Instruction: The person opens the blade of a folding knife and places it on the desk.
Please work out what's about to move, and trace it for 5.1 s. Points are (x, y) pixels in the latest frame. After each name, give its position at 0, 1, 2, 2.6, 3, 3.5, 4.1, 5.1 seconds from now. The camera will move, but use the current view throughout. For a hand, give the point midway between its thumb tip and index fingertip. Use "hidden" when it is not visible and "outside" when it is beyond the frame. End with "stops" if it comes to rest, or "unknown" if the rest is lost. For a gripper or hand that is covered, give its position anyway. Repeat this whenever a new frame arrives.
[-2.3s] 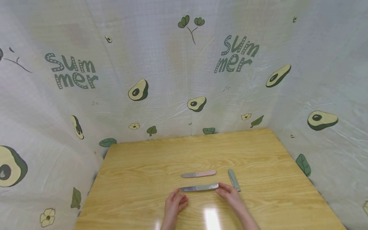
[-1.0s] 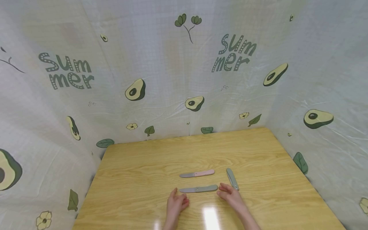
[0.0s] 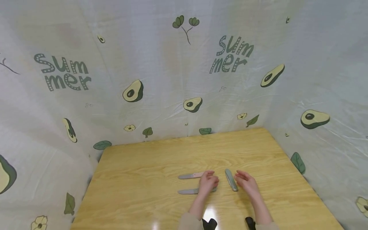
green folding knife: (231, 180) (230, 180) (231, 181) (223, 182) (216, 183) (208, 186) (206, 186) (205, 186)
left hand: (218, 178) (228, 180) (230, 179) (223, 179) (215, 180) (208, 182) (204, 182) (202, 182)
right hand: (239, 177) (237, 177) (235, 176) (225, 175) (217, 176) (209, 178) stops

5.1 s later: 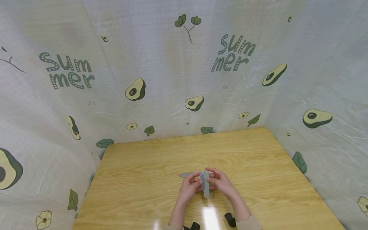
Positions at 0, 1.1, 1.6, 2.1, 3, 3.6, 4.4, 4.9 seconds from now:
green folding knife: (206, 184) (207, 182) (207, 182) (207, 182) (207, 180) (206, 180) (205, 176) (204, 174)
left hand: (203, 180) (200, 177) (199, 176) (197, 174) (193, 174) (191, 173) (189, 173) (189, 175)
right hand: (208, 175) (210, 173) (212, 172) (214, 171) (216, 171) (218, 171) (221, 170) (223, 171)

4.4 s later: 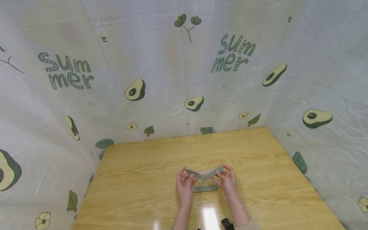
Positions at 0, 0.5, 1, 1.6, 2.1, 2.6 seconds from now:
green folding knife: (205, 176) (204, 175) (204, 173) (203, 172) (201, 171) (201, 162)
right hand: (221, 170) (223, 171) (224, 172) (223, 170) (222, 168) (222, 161)

